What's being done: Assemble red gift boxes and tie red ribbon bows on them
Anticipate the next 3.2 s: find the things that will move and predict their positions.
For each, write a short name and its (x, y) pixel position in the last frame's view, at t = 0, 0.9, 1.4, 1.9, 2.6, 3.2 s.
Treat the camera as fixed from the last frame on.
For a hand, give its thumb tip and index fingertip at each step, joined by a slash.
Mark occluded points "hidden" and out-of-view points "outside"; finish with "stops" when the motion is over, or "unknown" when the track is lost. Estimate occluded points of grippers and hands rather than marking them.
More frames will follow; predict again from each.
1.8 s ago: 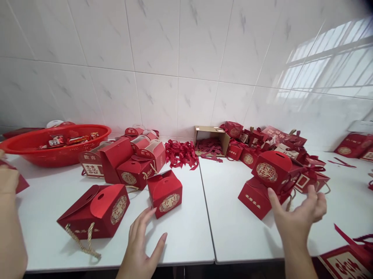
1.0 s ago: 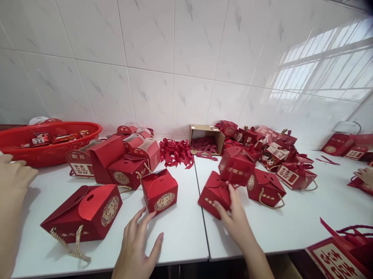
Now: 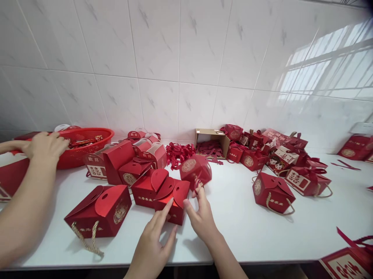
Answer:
red gift box with gold rope handles: (273, 192) (266, 187) (269, 190) (229, 210) (165, 208) (165, 202)
small red gift box with petal flaps: (173, 200) (180, 175) stops
small red gift box with gold emblem: (149, 187) (149, 187) (151, 183) (154, 180) (156, 176) (156, 176)
left hand: (173, 225)/(172, 199) (166, 213)/(159, 191) (162, 211)/(156, 197) (167, 217)/(160, 195) (143, 207)/(143, 193) (153, 207)/(145, 195)
right hand: (186, 198)/(190, 195) (250, 186)/(266, 178) (268, 191)/(285, 189) (243, 220)/(242, 208) (172, 220)/(177, 202) (182, 148)/(185, 148)

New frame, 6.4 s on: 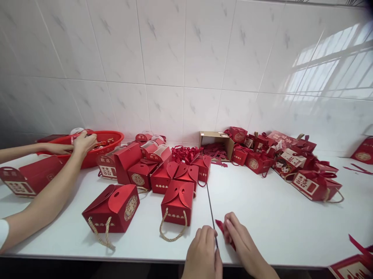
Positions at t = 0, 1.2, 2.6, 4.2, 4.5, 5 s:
red gift box with gold rope handles: (178, 202) (179, 201) (194, 226) (190, 228) (192, 233) (193, 235)
red satin ribbon: (226, 233) (239, 241) (212, 217) (231, 229) (192, 209) (182, 206)
left hand: (214, 250)/(222, 239) (174, 200)/(177, 191) (191, 211)/(198, 209) (170, 204)/(170, 200) (170, 205)/(169, 201) (173, 209)/(173, 202)
right hand: (228, 219)/(226, 232) (229, 222)/(227, 239) (200, 211)/(213, 225) (257, 202)/(245, 190) (186, 202)/(184, 206) (182, 205)/(179, 207)

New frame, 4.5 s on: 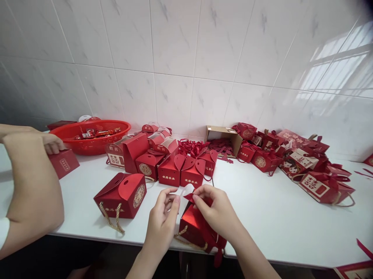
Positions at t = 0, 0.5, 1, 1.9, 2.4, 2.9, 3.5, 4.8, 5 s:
red gift box with gold rope handles: (199, 225) (201, 227) (201, 225) (202, 218) (202, 217) (202, 217) (206, 220) stops
red satin ribbon: (201, 201) (191, 198) (190, 198) (210, 209) (213, 207) (213, 207) (211, 208) (205, 209) (204, 207)
left hand: (179, 196)/(177, 192) (183, 200)/(181, 194) (185, 195)/(187, 198) (191, 199)/(188, 204) (184, 195)/(173, 202) (171, 195)/(173, 206) (167, 199)/(171, 206) (174, 222)/(177, 214) (180, 222)/(183, 216)
right hand: (196, 195)/(193, 199) (191, 198)/(188, 199) (192, 201)/(184, 201) (223, 214)/(223, 217) (231, 205)/(238, 215) (232, 205)/(236, 208) (235, 203)/(246, 217) (242, 218)/(243, 233) (228, 226)/(224, 243)

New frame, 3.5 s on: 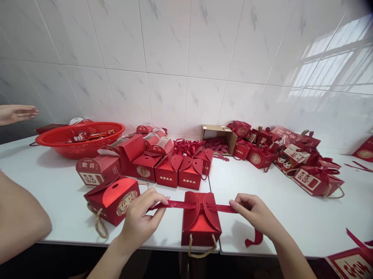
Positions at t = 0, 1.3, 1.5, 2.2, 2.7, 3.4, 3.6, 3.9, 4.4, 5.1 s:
red satin ribbon: (206, 207) (201, 208) (199, 207) (201, 201) (205, 203) (207, 205) (213, 177) (211, 171) (208, 166) (201, 206)
left hand: (161, 200)/(165, 207) (170, 223)/(173, 215) (175, 222)/(179, 217) (148, 179)/(149, 177) (177, 147)/(178, 142) (200, 139)/(204, 153) (220, 160)/(214, 177) (212, 168)/(210, 185) unknown
right hand: (229, 200)/(240, 214) (237, 215)/(238, 230) (223, 224)/(220, 241) (248, 192)/(250, 190) (254, 150)/(248, 151) (239, 140)/(235, 139) (220, 159)/(214, 158) (222, 166)/(211, 166) (232, 173)/(219, 167) (257, 206)/(259, 197)

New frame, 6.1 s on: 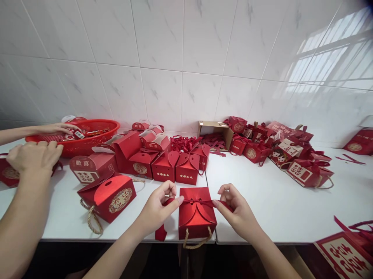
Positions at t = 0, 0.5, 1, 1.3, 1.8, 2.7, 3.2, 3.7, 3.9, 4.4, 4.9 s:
red gift box with gold rope handles: (196, 212) (199, 215) (199, 223) (198, 221) (200, 221) (199, 216) (201, 217) (269, 163) (273, 163) stops
red satin ribbon: (196, 201) (196, 205) (198, 202) (199, 200) (200, 200) (198, 204) (199, 204) (270, 153) (276, 155) stops
left hand: (182, 196)/(174, 198) (176, 227)/(179, 231) (193, 203)/(196, 214) (190, 204)/(200, 207) (194, 203)/(201, 208) (184, 195)/(176, 201) (185, 203)/(183, 198) (186, 186)/(188, 168) (195, 185)/(201, 168) (204, 203)/(213, 198) (203, 204)/(211, 197)
right hand: (216, 199)/(220, 197) (224, 204)/(229, 216) (203, 202)/(200, 209) (201, 206)/(199, 211) (207, 211)/(205, 212) (224, 209)/(226, 211) (210, 244)/(208, 195) (238, 189)/(253, 173) (220, 190)/(222, 175) (196, 140)/(194, 139) (176, 133)/(177, 132)

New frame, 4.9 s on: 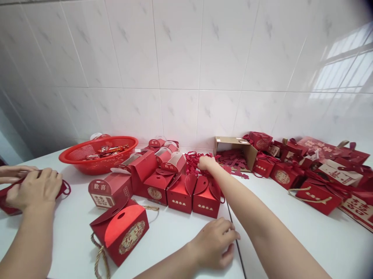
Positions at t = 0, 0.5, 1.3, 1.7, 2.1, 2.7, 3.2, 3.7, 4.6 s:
small red gift box with petal flaps: (207, 196) (207, 196) (207, 196) (210, 196) (222, 239) (226, 256) (228, 263) (222, 260) (225, 269)
red satin ribbon: hidden (228, 117) (306, 148) (306, 152) (331, 254) outside outside (290, 264) (272, 257)
red satin ribbon: hidden (231, 135) (340, 218) (325, 244) stops
left hand: (231, 249)/(241, 241) (230, 245)/(239, 241) (223, 220)/(227, 209) (222, 203)/(212, 187) (231, 261)/(222, 223) (226, 241)/(227, 233) (222, 226)/(226, 232) (209, 241)/(204, 227) (201, 238)/(195, 222)
right hand: (194, 151)/(194, 149) (245, 99)/(241, 88) (312, 115)/(313, 111) (322, 122)/(324, 122) (296, 209)/(286, 195) (244, 240)/(246, 231) (235, 243)/(227, 225) (338, 248)/(347, 236) (215, 233)/(205, 231)

